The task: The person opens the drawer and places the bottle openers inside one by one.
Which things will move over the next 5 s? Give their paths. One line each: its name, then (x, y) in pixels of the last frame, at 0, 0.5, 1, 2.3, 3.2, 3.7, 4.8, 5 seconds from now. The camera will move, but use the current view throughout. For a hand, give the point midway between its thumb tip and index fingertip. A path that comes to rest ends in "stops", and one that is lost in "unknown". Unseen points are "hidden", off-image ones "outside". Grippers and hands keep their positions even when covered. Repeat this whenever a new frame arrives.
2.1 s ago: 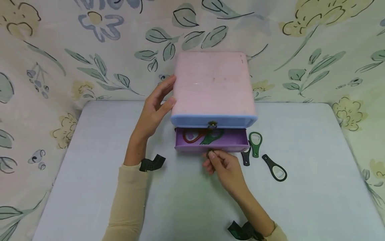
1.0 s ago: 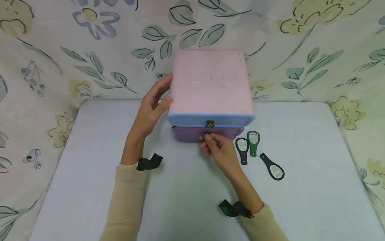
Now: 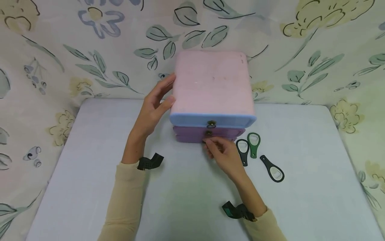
purple plastic drawer: (206, 140) (206, 140) (206, 140) (206, 141) (205, 151) (206, 155) stops
right hand: (206, 144) (211, 147) (206, 148) (203, 151) (202, 174) (202, 182) (233, 179) (238, 171)

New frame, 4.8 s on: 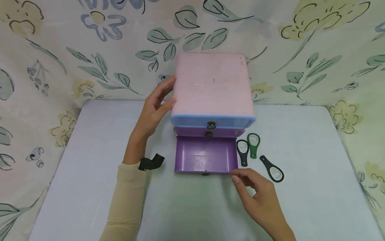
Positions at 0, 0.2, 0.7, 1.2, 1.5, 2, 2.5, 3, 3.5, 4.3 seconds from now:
black bottle opener: (243, 152) (243, 152) (243, 152) (243, 152) (243, 151) (245, 151) (246, 154) (246, 157) stops
right hand: (233, 178) (238, 171) (242, 151) (240, 147) (240, 147) (245, 150) (247, 154) (245, 159) (246, 159) (243, 158)

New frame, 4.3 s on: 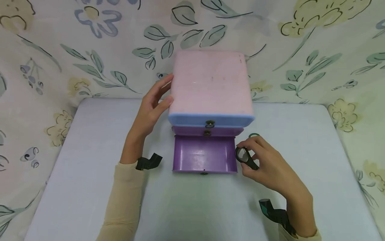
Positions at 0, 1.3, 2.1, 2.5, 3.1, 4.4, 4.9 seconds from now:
black bottle opener: (246, 158) (206, 156) (202, 162) stops
right hand: (241, 158) (204, 159) (198, 158) (212, 158) (248, 145) (254, 138) (256, 141)

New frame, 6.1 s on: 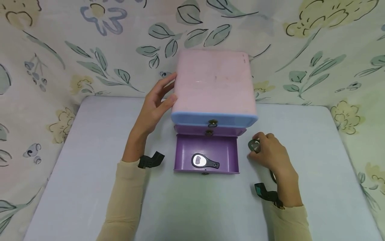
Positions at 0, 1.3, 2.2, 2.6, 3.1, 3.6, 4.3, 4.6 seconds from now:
green bottle opener: (254, 146) (253, 152) (210, 154) (203, 156) stops
right hand: (253, 147) (248, 152) (210, 155) (204, 155) (204, 153) (220, 154) (251, 155) (259, 160)

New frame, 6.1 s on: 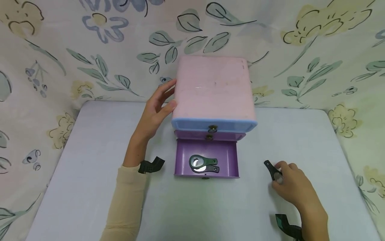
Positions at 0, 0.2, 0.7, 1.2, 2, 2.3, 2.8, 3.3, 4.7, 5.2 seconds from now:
black bottle opener: (274, 171) (273, 172) (270, 173) (268, 173) (255, 165) (246, 162) (230, 157) (221, 157) (217, 155) (217, 155)
right hand: (277, 176) (277, 178) (273, 179) (268, 177) (256, 169) (249, 165) (232, 160) (224, 161) (232, 154) (224, 171)

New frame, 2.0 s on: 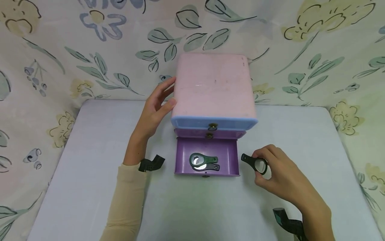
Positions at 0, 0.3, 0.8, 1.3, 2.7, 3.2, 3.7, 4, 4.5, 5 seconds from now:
black bottle opener: (256, 163) (246, 160) (230, 156) (222, 156) (217, 153) stops
right hand: (257, 167) (249, 163) (232, 159) (225, 159) (232, 153) (224, 169) (199, 202) (205, 192) (206, 186) (209, 183)

